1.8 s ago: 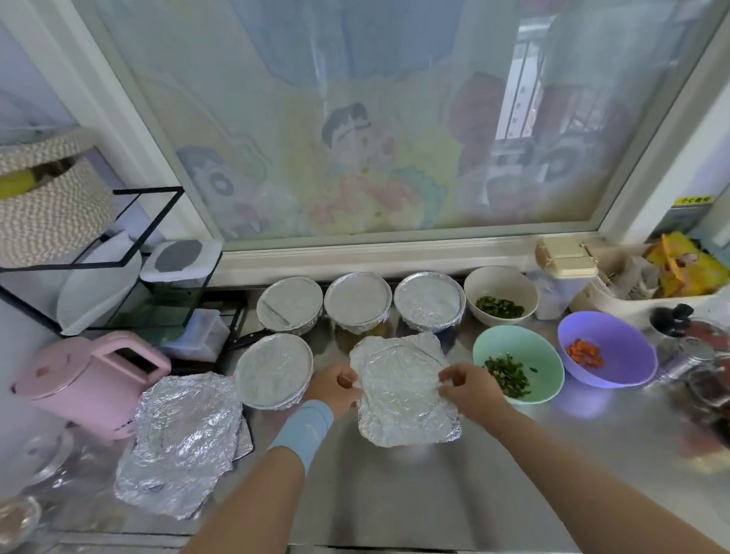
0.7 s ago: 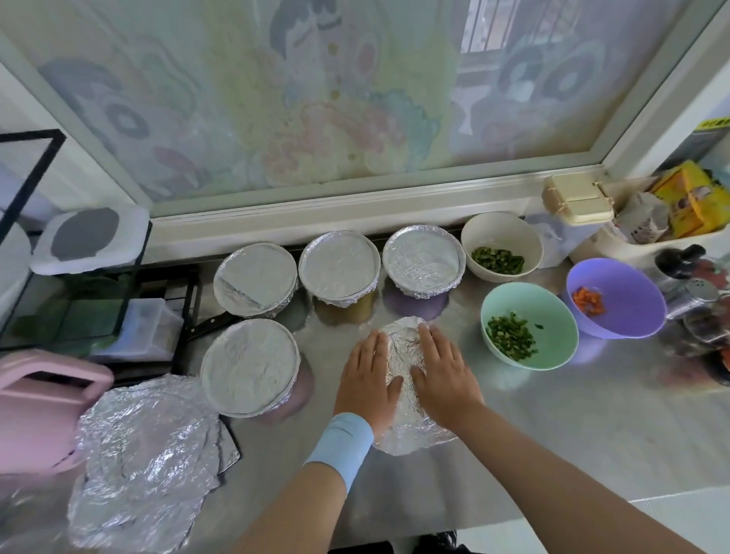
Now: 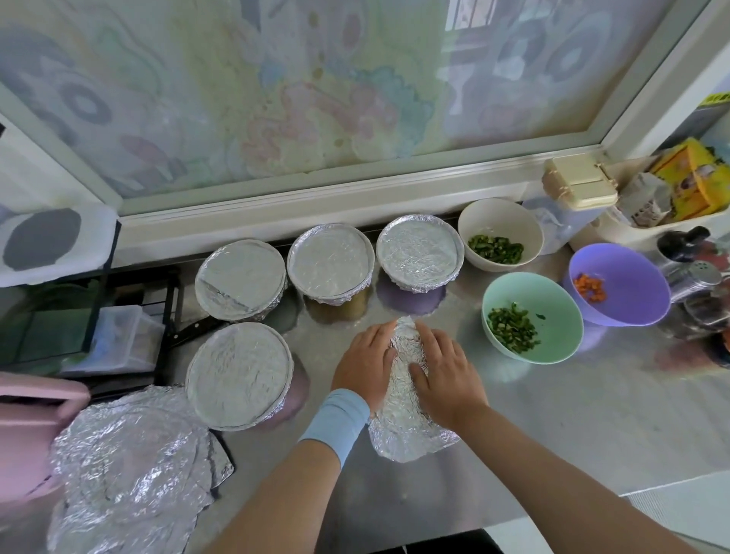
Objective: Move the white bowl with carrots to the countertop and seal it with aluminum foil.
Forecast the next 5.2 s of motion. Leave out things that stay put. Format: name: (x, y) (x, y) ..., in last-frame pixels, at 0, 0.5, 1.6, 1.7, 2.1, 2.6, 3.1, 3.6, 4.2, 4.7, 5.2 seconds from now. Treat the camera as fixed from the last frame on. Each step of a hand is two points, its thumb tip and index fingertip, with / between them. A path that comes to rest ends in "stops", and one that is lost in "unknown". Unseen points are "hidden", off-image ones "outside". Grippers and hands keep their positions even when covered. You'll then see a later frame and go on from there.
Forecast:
aluminum foil sheet: (405, 391) (411, 396) (416, 393) (417, 393) (420, 406) (420, 401) (417, 400) (421, 408) (415, 411) (402, 399) (411, 398)
foil-covered white bowl: hidden hidden (416, 397) (418, 397) (420, 407) (420, 404) (417, 404) (421, 412) (416, 415) (403, 402) (412, 401)
left hand: (388, 346)/(392, 318) (380, 357)/(383, 310) (386, 368)/(382, 340) (388, 372)/(382, 344) (424, 358)/(424, 331) (397, 354)/(396, 336) (386, 364)/(373, 347) (414, 358)/(416, 341) (400, 361)/(400, 337) (374, 364)/(373, 347) (390, 357)/(387, 337)
right hand: (412, 363)/(420, 324) (419, 366)/(419, 328) (436, 375)/(450, 337) (438, 369)/(444, 335) (428, 379)/(435, 344) (435, 377)/(442, 340) (431, 372)/(433, 339) (440, 386)/(452, 353) (432, 397)/(447, 355) (415, 370)/(414, 332) (432, 380)/(440, 346)

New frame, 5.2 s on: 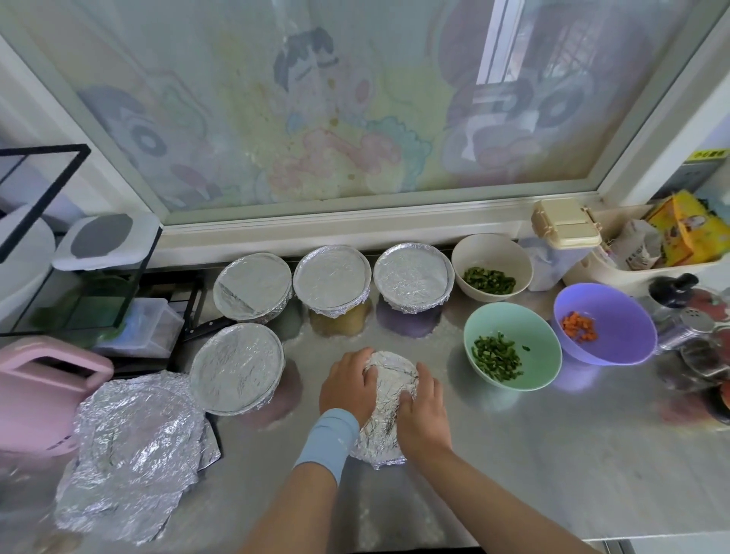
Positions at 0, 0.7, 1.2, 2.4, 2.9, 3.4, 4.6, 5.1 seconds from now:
aluminum foil sheet: (386, 408) (371, 401) (353, 389) (353, 391) (351, 390) (350, 391) (359, 398) (359, 399)
foil-covered white bowl: (386, 410) (370, 404) (353, 392) (353, 394) (351, 393) (349, 394) (359, 400) (359, 401)
left hand: (371, 367)/(371, 349) (335, 375)/(336, 357) (320, 373)/(319, 358) (336, 339)/(342, 335) (328, 337)/(335, 329) (317, 349)/(322, 350) (345, 343)/(349, 343) (345, 341)/(355, 336)
right hand: (406, 392)/(418, 362) (397, 386)/(413, 366) (378, 369)/(390, 351) (353, 338)/(350, 338) (355, 336)/(353, 338) (357, 337)/(356, 338) (361, 342)/(362, 340) (360, 342)/(357, 343)

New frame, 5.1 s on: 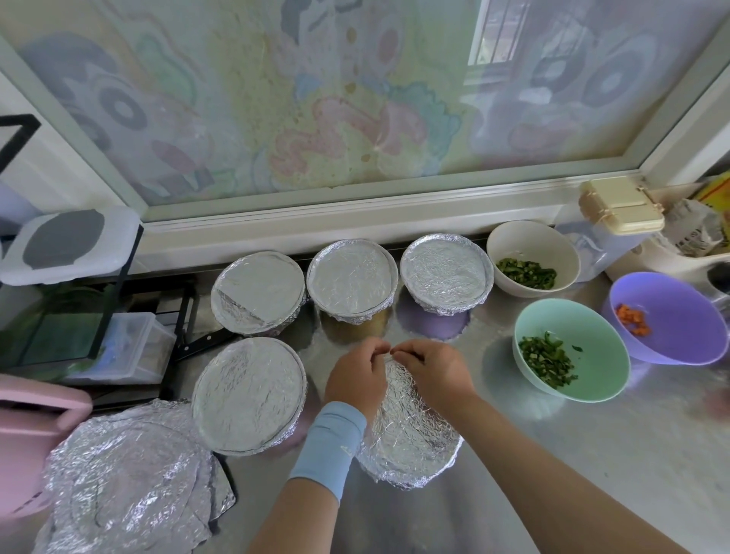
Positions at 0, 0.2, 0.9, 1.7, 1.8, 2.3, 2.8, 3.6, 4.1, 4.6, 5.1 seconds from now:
aluminum foil sheet: (403, 423) (404, 423) (407, 428) (406, 436) (406, 435) (409, 439) (411, 443) (415, 444) (417, 445) (419, 447) (424, 450)
foil-covered white bowl: (403, 426) (404, 427) (407, 431) (406, 440) (406, 438) (408, 443) (411, 446) (414, 447) (417, 449) (418, 450) (423, 454)
left hand: (379, 354)/(390, 347) (386, 356)/(394, 349) (393, 361)/(399, 357) (394, 363)/(398, 359) (389, 361)/(393, 360) (397, 366)/(399, 364) (396, 369)/(402, 364) (391, 372)/(399, 370) (407, 379)/(413, 374) (395, 379)/(402, 374) (402, 379)/(409, 377)
right hand: (396, 354)/(392, 356) (400, 355)/(406, 351) (402, 362)/(399, 360) (411, 371)/(412, 361) (416, 371)/(415, 368) (410, 372)/(408, 368) (410, 376)/(410, 370) (425, 379)/(424, 376) (417, 379)/(417, 377) (419, 379)/(419, 376) (421, 386)/(423, 385)

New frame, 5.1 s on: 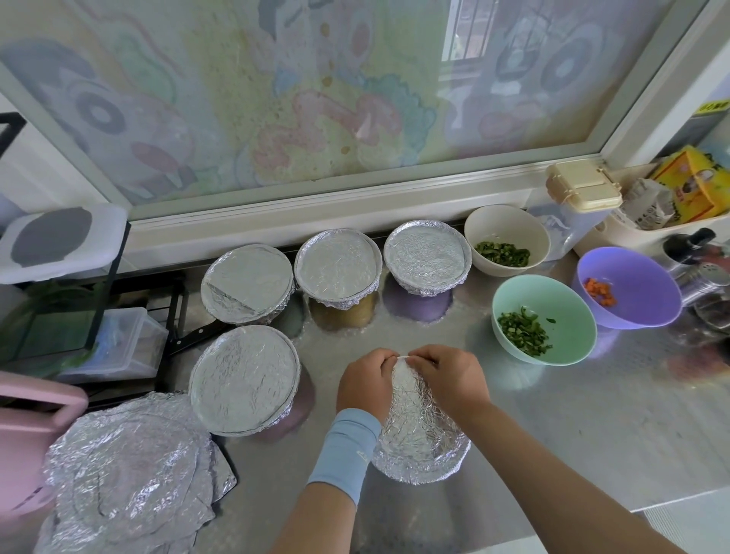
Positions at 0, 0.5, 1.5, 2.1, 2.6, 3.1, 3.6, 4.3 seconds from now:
aluminum foil sheet: (413, 419) (413, 418) (421, 422) (422, 425) (426, 425) (428, 430) (434, 433) (435, 436)
foil-covered white bowl: (413, 423) (413, 422) (421, 425) (422, 428) (425, 429) (428, 434) (434, 437) (435, 440)
left hand: (390, 355)/(396, 354) (391, 356)/(398, 356) (405, 358)/(409, 355) (405, 360)/(412, 359) (395, 364)/(403, 362) (416, 360)/(420, 358) (414, 363)/(420, 359) (421, 369)/(426, 367)
right hand: (408, 360)/(410, 361) (418, 361)/(416, 355) (412, 361)/(415, 363) (417, 363)/(417, 363) (428, 365)/(425, 361) (425, 364)/(425, 362) (430, 370)/(429, 369) (430, 371)/(425, 370)

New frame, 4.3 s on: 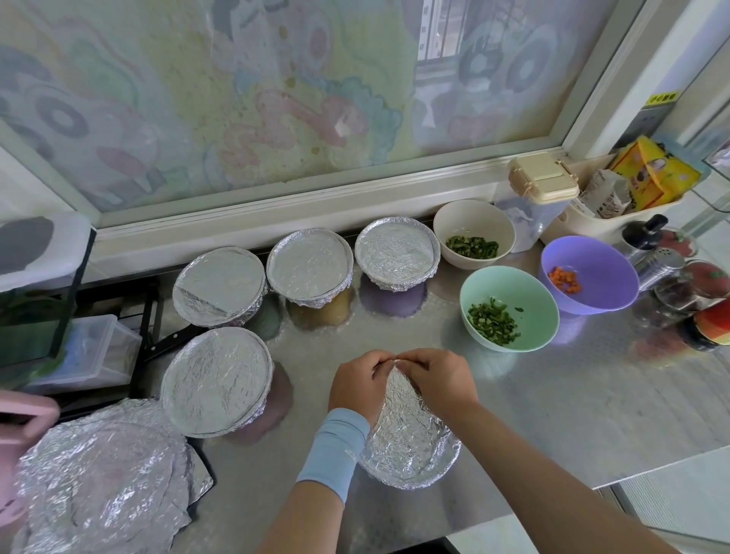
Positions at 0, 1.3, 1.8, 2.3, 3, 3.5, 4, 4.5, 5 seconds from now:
right hand: (399, 363)/(394, 362) (400, 363)/(400, 365) (406, 368)/(402, 366) (407, 369)/(408, 356) (411, 365)/(408, 354) (427, 352)/(421, 360) (434, 349)/(429, 346) (408, 362)/(402, 362) (409, 363)/(404, 360)

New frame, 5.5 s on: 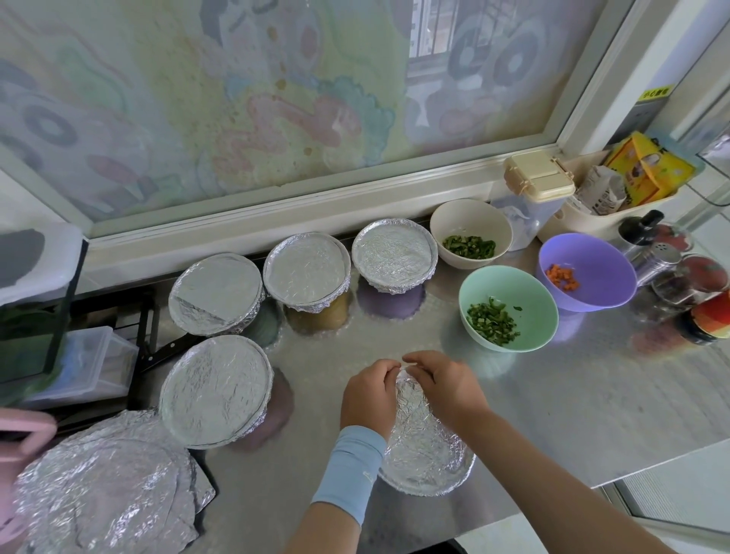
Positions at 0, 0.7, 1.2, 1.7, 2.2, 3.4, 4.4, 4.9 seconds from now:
aluminum foil sheet: (420, 431) (415, 422) (416, 416) (418, 416) (418, 418) (418, 423) stops
foil-covered white bowl: (420, 434) (415, 426) (416, 419) (419, 419) (419, 421) (419, 427) stops
left hand: (392, 366)/(397, 364) (372, 372)/(381, 367) (370, 364)/(380, 358) (385, 358)/(391, 356) (384, 359)/(388, 357) (371, 370)/(379, 366) (376, 376)/(389, 385) (373, 372)/(387, 368)
right hand: (410, 368)/(404, 362) (399, 363)/(396, 365) (420, 337)/(406, 338) (402, 357)/(396, 361) (398, 358)/(393, 361) (391, 362)/(387, 364) (392, 368)/(390, 373) (405, 361)/(397, 360)

